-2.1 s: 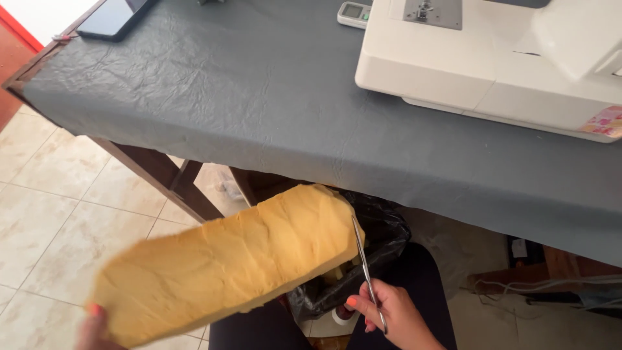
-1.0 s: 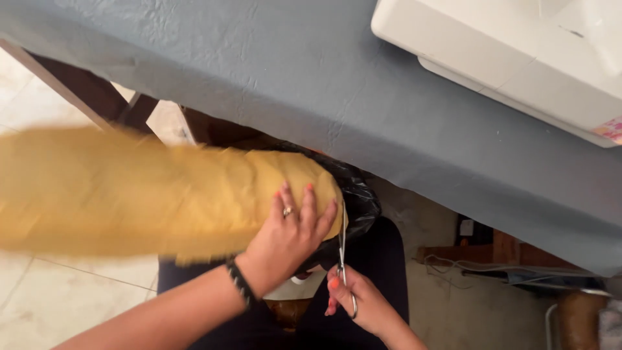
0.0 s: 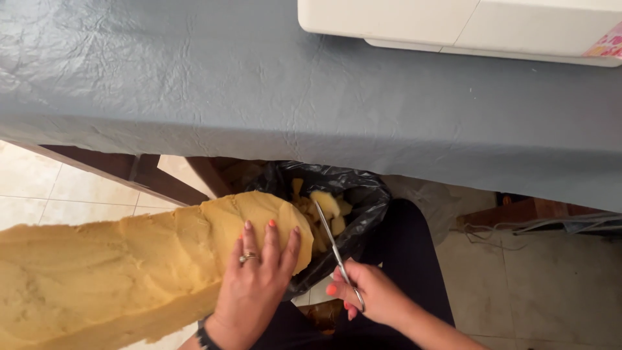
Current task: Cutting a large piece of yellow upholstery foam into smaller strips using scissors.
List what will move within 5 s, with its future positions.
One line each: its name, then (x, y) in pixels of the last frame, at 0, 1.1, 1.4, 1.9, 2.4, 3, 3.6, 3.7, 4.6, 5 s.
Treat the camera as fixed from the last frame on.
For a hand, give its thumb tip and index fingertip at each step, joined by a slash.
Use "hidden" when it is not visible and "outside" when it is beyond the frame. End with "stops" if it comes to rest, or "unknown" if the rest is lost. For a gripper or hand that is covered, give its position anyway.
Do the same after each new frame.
large yellow foam block: (146, 272) (220, 283) (225, 286) (223, 284) (232, 288) (234, 284) (235, 284) (233, 283) (235, 288) (234, 282)
metal scissors: (338, 257) (318, 265) (318, 265) (337, 278) (324, 268) (336, 260) (317, 276) (317, 276) (324, 281) (313, 267)
left hand: (279, 258)/(296, 230) (287, 211)/(274, 207) (282, 217)/(265, 201) (295, 230)/(277, 206) (309, 251)/(280, 244) (294, 257)/(286, 251) (288, 250)/(276, 248) (288, 251)/(276, 251) (288, 276)/(276, 263) (292, 259)/(271, 250)
right hand: (324, 290)/(341, 292) (297, 298)/(321, 297) (303, 301)/(323, 295) (330, 326)/(347, 305) (310, 311)/(334, 284) (330, 302)/(341, 293) (304, 316)/(327, 305) (304, 318)/(327, 312) (316, 331)/(335, 293) (303, 313)/(328, 292)

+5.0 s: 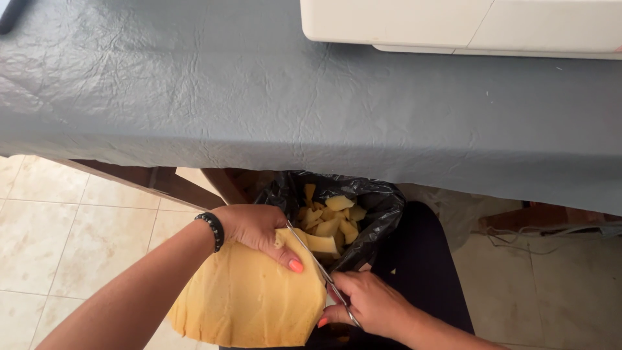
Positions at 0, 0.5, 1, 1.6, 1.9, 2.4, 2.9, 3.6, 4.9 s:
large yellow foam block: (245, 295) (231, 287) (231, 304) (236, 299) (231, 297) (223, 295) (209, 298) (220, 294) (230, 298)
metal scissors: (326, 275) (349, 277) (324, 280) (332, 279) (329, 274) (330, 268) (329, 280) (334, 269) (335, 277)
left hand: (302, 271)/(282, 260) (287, 259)/(258, 246) (296, 263)/(284, 257) (302, 255)/(274, 251) (305, 266)/(286, 257) (303, 263)/(278, 239) (283, 225)/(247, 223) (295, 228)/(258, 226) (299, 235)/(270, 222)
right hand: (317, 322)/(342, 300) (339, 324)/(355, 304) (306, 330)/(340, 297) (324, 324)/(345, 308) (319, 324)/(347, 290) (323, 311)/(349, 301) (310, 333)/(343, 296) (324, 312)/(347, 307) (326, 322)/(347, 316)

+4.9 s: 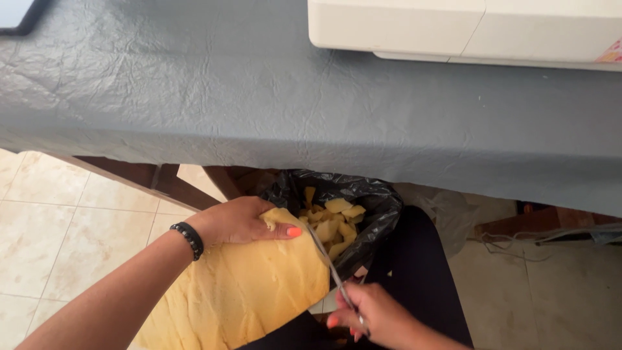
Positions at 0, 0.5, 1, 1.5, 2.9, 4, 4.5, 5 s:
large yellow foam block: (233, 290) (229, 292) (230, 288) (245, 291) (249, 281) (251, 283) (228, 296) (111, 250)
metal scissors: (334, 274) (332, 271) (334, 266) (331, 293) (325, 278) (330, 272) (342, 272) (285, 227)
left hand: (301, 229)/(272, 218) (300, 227)/(260, 237) (300, 228)/(266, 232) (292, 255)/(272, 247) (303, 259)/(280, 248) (312, 271)/(298, 244) (289, 279)/(244, 247) (232, 333)/(167, 325)
right hand: (325, 318)/(346, 312) (314, 322)/(346, 288) (323, 304)/(345, 301) (310, 332)/(330, 292) (309, 319)/(335, 305) (324, 316)/(355, 293) (330, 325)/(341, 295) (236, 298)/(233, 255)

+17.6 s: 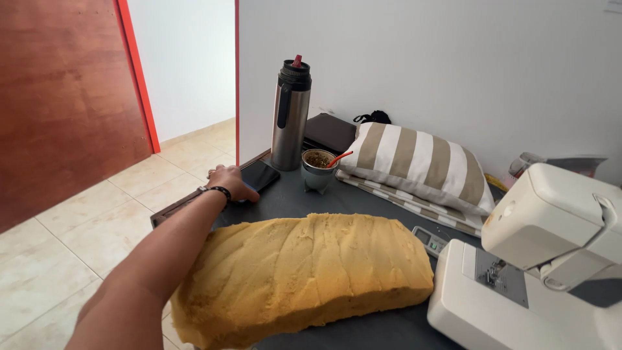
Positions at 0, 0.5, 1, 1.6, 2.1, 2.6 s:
black smartphone: (256, 179) (251, 154) (219, 202) (231, 250) (228, 254) (233, 248)
left hand: (264, 200)/(235, 177) (250, 190)/(226, 146) (232, 251)/(165, 181) (252, 291)/(178, 238) (247, 294)/(173, 240) (258, 287)/(186, 236)

